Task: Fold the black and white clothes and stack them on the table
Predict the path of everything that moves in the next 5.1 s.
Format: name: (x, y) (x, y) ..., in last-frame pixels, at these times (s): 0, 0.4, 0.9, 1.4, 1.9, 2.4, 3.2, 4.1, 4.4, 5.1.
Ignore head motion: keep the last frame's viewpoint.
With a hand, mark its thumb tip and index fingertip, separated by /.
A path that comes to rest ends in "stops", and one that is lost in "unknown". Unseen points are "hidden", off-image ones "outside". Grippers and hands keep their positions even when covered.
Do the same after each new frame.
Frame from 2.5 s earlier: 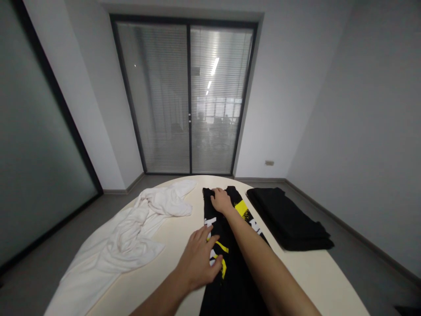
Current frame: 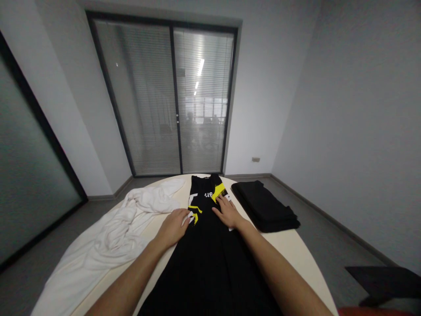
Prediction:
black T-shirt with yellow and white print: (208, 230) (210, 235) (209, 235) (213, 232) (213, 231) (212, 230) (214, 231) (214, 231) (213, 241) (214, 250)
left hand: (189, 218)/(191, 214) (182, 250)/(175, 251) (190, 234)/(182, 244) (201, 295)/(208, 275) (204, 312)/(212, 311) (216, 310)/(226, 306) outside outside/(247, 303) outside/(249, 314) outside
right hand: (213, 208)/(216, 199) (187, 294)/(194, 276) outside (216, 254)/(208, 243) (211, 246)/(199, 240) (210, 237)/(203, 238) (213, 247)/(210, 238) (217, 234)/(213, 227) (218, 233)/(215, 230) (207, 214)/(210, 215)

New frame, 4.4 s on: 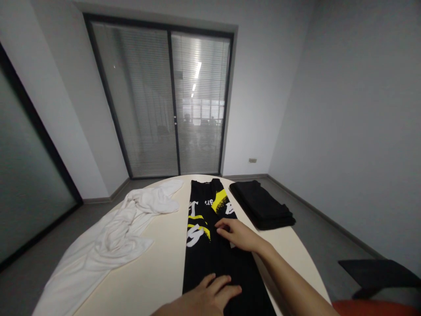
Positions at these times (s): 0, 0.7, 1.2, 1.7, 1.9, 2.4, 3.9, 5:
black T-shirt with yellow and white print: (214, 239) (214, 247) (214, 246) (217, 256) (216, 254) (214, 246) (212, 239) (219, 246)
left hand: outside/(249, 306) outside/(256, 315) outside outside (230, 310)/(239, 269) (223, 284)/(235, 268) (226, 277)/(237, 266) (211, 248)/(214, 229)
right hand: (218, 231)/(215, 228) (207, 213)/(210, 214) (209, 213)/(209, 208) (208, 220)/(209, 216) (210, 209)/(210, 211) (202, 195)/(201, 193) (194, 193)/(195, 188) (220, 191)/(223, 186)

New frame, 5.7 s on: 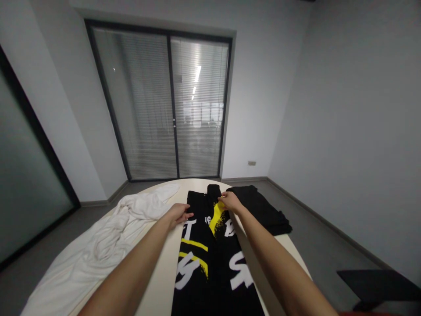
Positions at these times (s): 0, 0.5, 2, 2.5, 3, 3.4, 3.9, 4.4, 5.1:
black T-shirt with yellow and white print: (212, 255) (211, 247) (204, 240) stops
left hand: (191, 203)/(191, 205) (188, 195)/(188, 194) (180, 241)/(189, 222) (186, 244)/(185, 230) (179, 256)/(187, 247) (182, 249)/(186, 246) (181, 259)/(188, 253) (183, 260)/(187, 259) (183, 249)/(188, 247)
right hand: (218, 199)/(219, 199) (219, 192)/(224, 193) (212, 223)/(214, 225) (207, 242)/(208, 234) (232, 253)/(223, 251) (239, 278)/(215, 248) (233, 256)/(226, 259) (233, 255)/(227, 250) (221, 257)/(217, 255)

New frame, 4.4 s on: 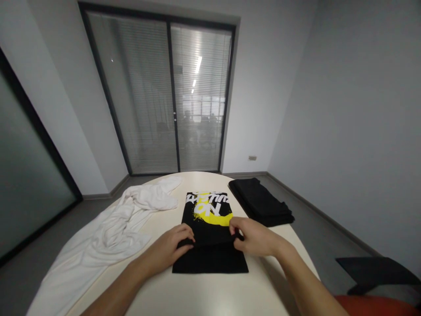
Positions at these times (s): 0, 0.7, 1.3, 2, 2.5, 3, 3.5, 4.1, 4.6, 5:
black T-shirt with yellow and white print: (209, 228) (209, 230) (208, 230) (208, 233) stops
left hand: (190, 246)/(195, 246) (190, 236)/(194, 235) (182, 246)/(193, 243) (189, 270)/(191, 268) (178, 279)/(186, 270) (174, 277)/(182, 272) (187, 251)/(187, 256) (180, 244)/(186, 236) (171, 297)/(181, 270) (181, 270)/(183, 262)
right hand: (239, 242)/(233, 237) (227, 243)/(224, 241) (229, 247)/(224, 242) (232, 269)/(228, 262) (236, 273)/(228, 267) (233, 297)/(229, 275) (224, 236)/(221, 234) (228, 232)/(224, 224) (232, 291)/(224, 266) (238, 280)/(235, 271)

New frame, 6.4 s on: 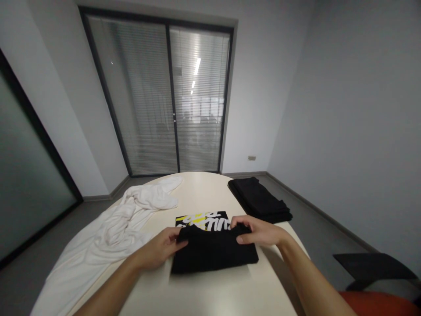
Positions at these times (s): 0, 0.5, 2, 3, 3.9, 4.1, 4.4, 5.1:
black T-shirt with yellow and white print: (212, 244) (206, 235) (202, 237) (211, 260) (211, 257) (218, 237) (233, 209) (257, 192)
left hand: (191, 243)/(199, 241) (184, 219)/(188, 211) (188, 230)/(189, 220) (187, 250)/(187, 244) (189, 225)/(184, 209) (186, 226)/(181, 212) (187, 233)/(186, 217) (187, 233)/(186, 218)
right hand: (238, 243)/(233, 233) (222, 212)/(222, 204) (211, 226)/(211, 212) (225, 225)/(227, 227) (214, 231)/(214, 227) (222, 214)/(226, 215) (235, 192)/(239, 193) (261, 183)/(265, 185)

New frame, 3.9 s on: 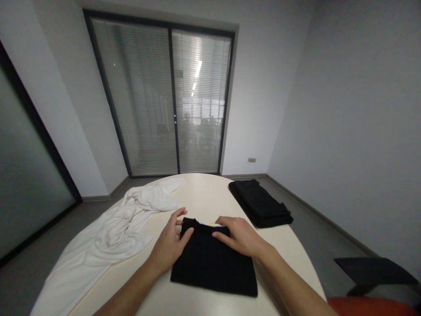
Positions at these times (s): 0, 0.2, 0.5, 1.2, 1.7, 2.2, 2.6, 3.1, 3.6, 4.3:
black T-shirt with yellow and white print: (212, 260) (220, 239) (235, 212) (257, 195) stops
crumpled white garment: (128, 222) (128, 222) (128, 222) (128, 222) (128, 222) (128, 222) (126, 222) (166, 233) (200, 225) (202, 236)
left hand: (190, 227)/(185, 211) (187, 228)/(181, 214) (188, 235)/(187, 219) (187, 235)/(187, 220) (187, 235)/(187, 220) (165, 218)/(165, 205) (126, 215)/(132, 208) (190, 233)/(198, 231) (190, 238)/(191, 219) (187, 227)/(185, 212)
right hand: (215, 234)/(215, 230) (223, 216)/(226, 217) (236, 194)/(240, 195) (262, 185)/(265, 188) (254, 182)/(259, 178) (246, 186)/(246, 184) (229, 208)/(227, 203) (206, 241)/(202, 213) (211, 223)/(204, 217) (224, 210)/(221, 210)

